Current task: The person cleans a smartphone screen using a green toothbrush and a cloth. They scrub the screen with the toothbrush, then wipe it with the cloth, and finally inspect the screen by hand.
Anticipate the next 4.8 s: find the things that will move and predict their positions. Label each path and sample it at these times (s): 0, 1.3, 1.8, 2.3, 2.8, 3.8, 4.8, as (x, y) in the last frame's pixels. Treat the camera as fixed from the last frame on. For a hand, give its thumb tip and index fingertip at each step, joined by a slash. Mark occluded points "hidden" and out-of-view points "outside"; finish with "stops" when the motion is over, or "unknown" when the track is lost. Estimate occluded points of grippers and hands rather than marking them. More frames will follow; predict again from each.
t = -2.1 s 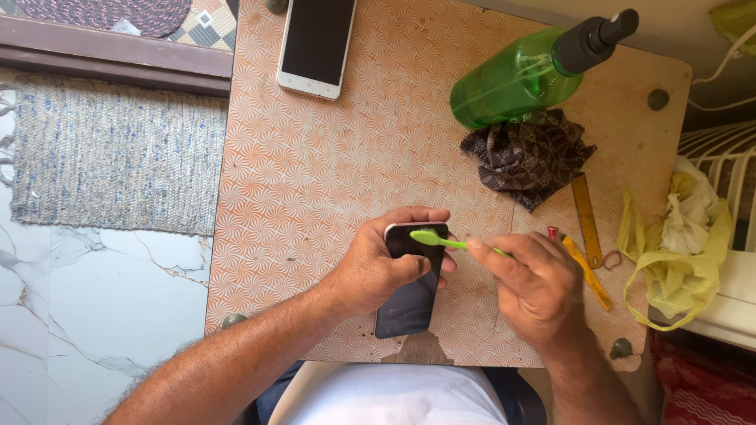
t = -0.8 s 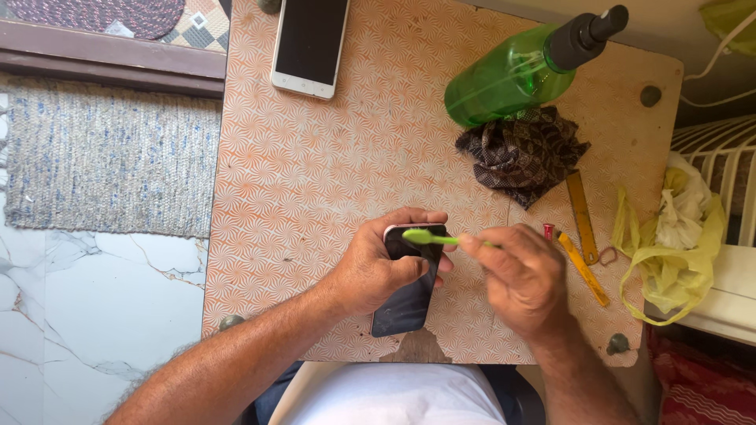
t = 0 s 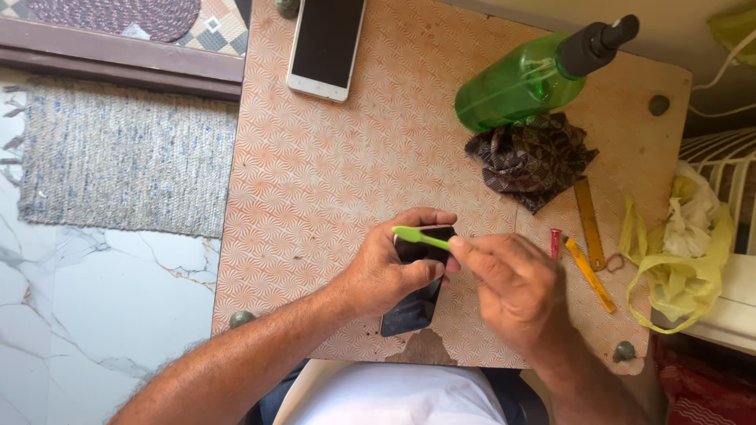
black smartphone with cracked screen: (417, 282) (416, 290) (419, 293) (426, 297) (427, 298) (426, 305) (423, 308)
green toothbrush: (443, 243) (479, 256) (475, 254) (462, 266) (456, 271) (443, 320) (451, 299)
left hand: (436, 269)/(451, 221) (435, 277)/(454, 229) (442, 278)/(454, 231) (378, 227)/(465, 222) (377, 224)/(468, 224) (413, 242)/(465, 241) (378, 235)/(461, 239)
right hand: (476, 258)/(455, 242) (502, 275)/(490, 259) (500, 269)/(487, 257) (498, 268)/(471, 262) (505, 281)/(472, 265) (472, 326)/(450, 320) (498, 311)/(464, 297)

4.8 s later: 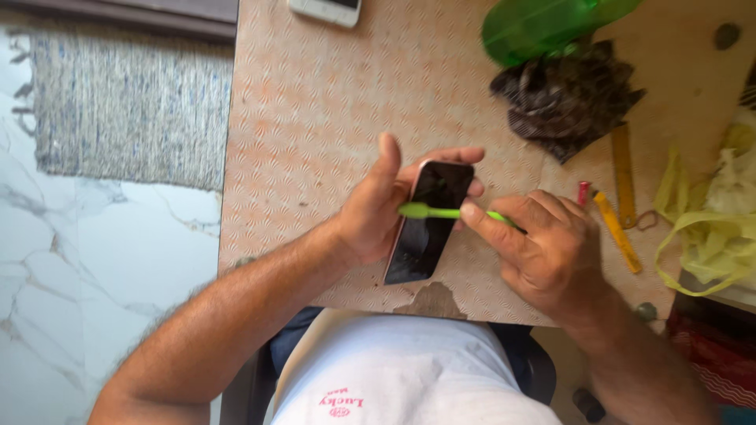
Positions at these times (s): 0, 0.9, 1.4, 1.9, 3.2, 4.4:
black smartphone with cracked screen: (428, 223) (439, 212) (438, 218) (439, 230) (435, 246) (436, 253)
green toothbrush: (457, 215) (517, 169) (529, 179) (540, 207) (499, 272) (516, 249)
left hand: (381, 139)/(472, 154) (447, 199)/(477, 150) (449, 204)/(475, 161) (458, 179)/(456, 179) (466, 192)/(462, 190) (469, 202)/(462, 195)
right hand: (507, 229)/(471, 210) (536, 185)/(525, 169) (546, 202)/(539, 179) (565, 219)/(550, 207) (540, 265)/(520, 259) (554, 247)/(531, 245)

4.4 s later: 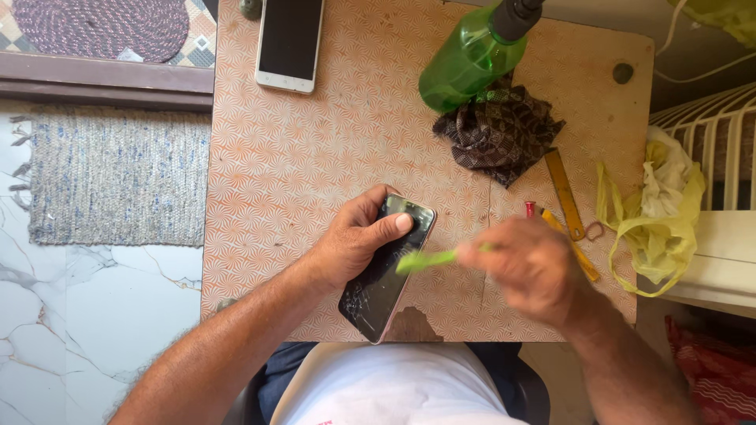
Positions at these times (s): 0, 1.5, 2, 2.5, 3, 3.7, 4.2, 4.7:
black smartphone with cracked screen: (386, 268) (426, 272) (449, 247) (446, 246) (448, 248) (445, 247) (414, 280) (418, 261)
green toothbrush: (451, 256) (498, 238) (480, 261) (503, 231) (499, 239) (480, 257) (461, 264) (454, 264)
left hand: (406, 220)/(405, 217) (462, 291)/(463, 245) (472, 280)/(478, 216) (468, 275)/(476, 216) (468, 276)/(478, 220) (462, 276)/(475, 219) (404, 194)/(451, 205) (391, 177)/(458, 183)
right hand: (483, 251)/(460, 250) (523, 254)/(514, 242) (500, 272)/(502, 250) (512, 256)/(515, 237) (498, 263)/(499, 246) (494, 269)/(492, 257) (486, 272)/(471, 268) (470, 267)/(455, 262)

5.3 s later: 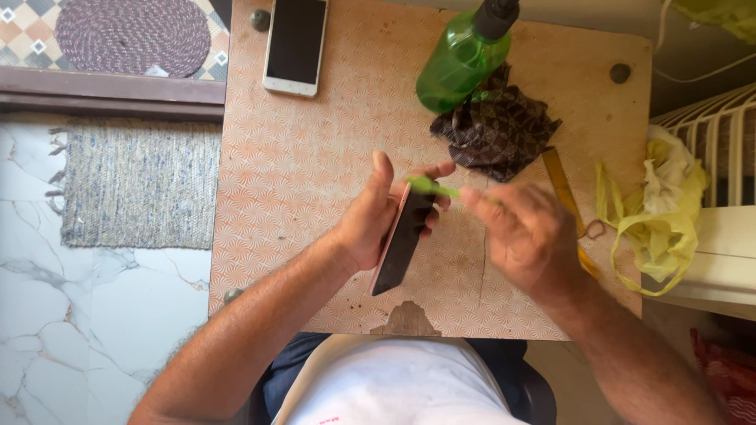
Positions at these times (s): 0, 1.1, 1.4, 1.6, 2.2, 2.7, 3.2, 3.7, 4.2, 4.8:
black smartphone with cracked screen: (403, 236) (388, 207) (379, 194) (370, 191) (368, 189) (380, 187) (381, 186) (385, 184) (389, 185) (383, 190)
green toothbrush: (456, 192) (431, 278) (425, 271) (446, 255) (457, 242) (436, 270) (451, 262) (486, 235) (459, 254) (455, 254)
left hand: (370, 153)/(450, 167) (369, 156)/(395, 138) (332, 143)/(371, 125) (316, 140)/(358, 123) (317, 137)/(362, 120) (320, 137)/(364, 125) (325, 137)/(372, 126) (332, 136)/(384, 126) (336, 136)/(384, 124) (331, 139)/(374, 126)
right hand: (486, 203)/(463, 192) (466, 284)/(441, 275) (452, 273)/(438, 264) (456, 270)/(451, 260) (460, 256)/(458, 244) (457, 279)/(449, 269) (460, 267)/(469, 263) (484, 248)/(484, 239) (472, 266)/(470, 263) (471, 257)/(460, 258)

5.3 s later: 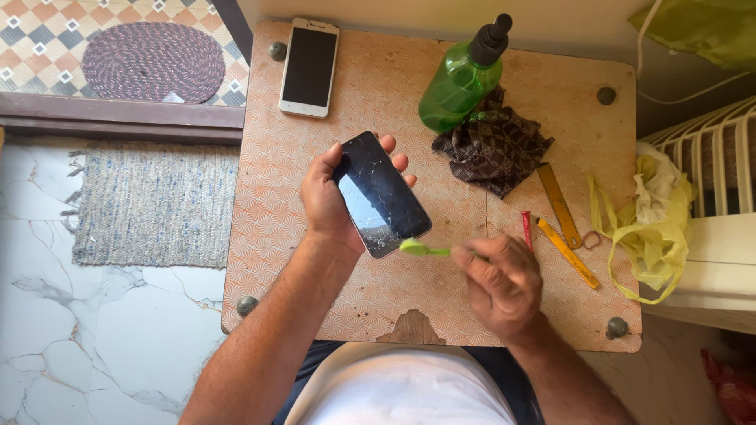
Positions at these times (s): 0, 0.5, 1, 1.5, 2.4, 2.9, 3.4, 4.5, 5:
black smartphone with cracked screen: (379, 195) (379, 197) (392, 240) (396, 253) (391, 258) (390, 261) (392, 260) (401, 249) (402, 229)
green toothbrush: (448, 253) (439, 277) (436, 276) (461, 252) (462, 258) (462, 264) (486, 227) (469, 237) (445, 250)
left hand: (336, 149)/(374, 136) (356, 145)/(376, 159) (397, 184)/(409, 190) (409, 207)/(418, 212) (408, 220)/(414, 222) (407, 220)/(412, 222) (410, 216)/(414, 220) (417, 259)/(432, 210) (417, 247)/(424, 196)
right hand: (465, 253)/(457, 247) (456, 280)/(447, 278) (471, 269)/(453, 265) (495, 254)/(479, 259) (491, 254)/(475, 252) (491, 260)/(471, 259) (505, 235)/(494, 234) (485, 250)/(480, 241) (470, 259)/(455, 250)

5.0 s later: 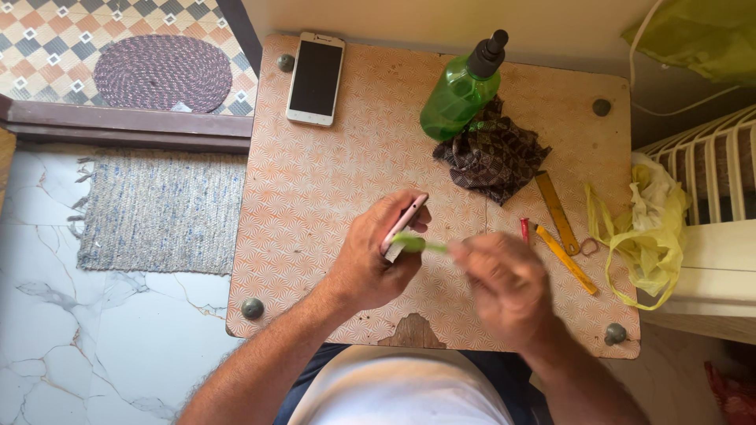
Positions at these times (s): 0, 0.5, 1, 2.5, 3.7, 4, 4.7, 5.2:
black smartphone with cracked screen: (404, 228) (401, 228) (407, 224) (403, 225) (384, 231) (378, 217) (371, 221) (406, 239)
green toothbrush: (444, 248) (458, 220) (426, 256) (467, 217) (450, 273) (455, 274) (428, 280) (429, 220)
left hand: (417, 245)/(425, 196) (410, 242)/(421, 196) (421, 243)/(428, 192) (417, 240)/(433, 201) (354, 176)/(397, 170) (335, 184)/(359, 157) (310, 187)/(353, 180) (351, 178)/(429, 179)
right hand: (467, 257)/(453, 247) (466, 241)/(463, 226) (453, 253)/(436, 246) (470, 233)/(473, 217) (471, 281)/(458, 271) (459, 281)/(457, 275) (450, 284)/(433, 277) (453, 232)/(433, 219)

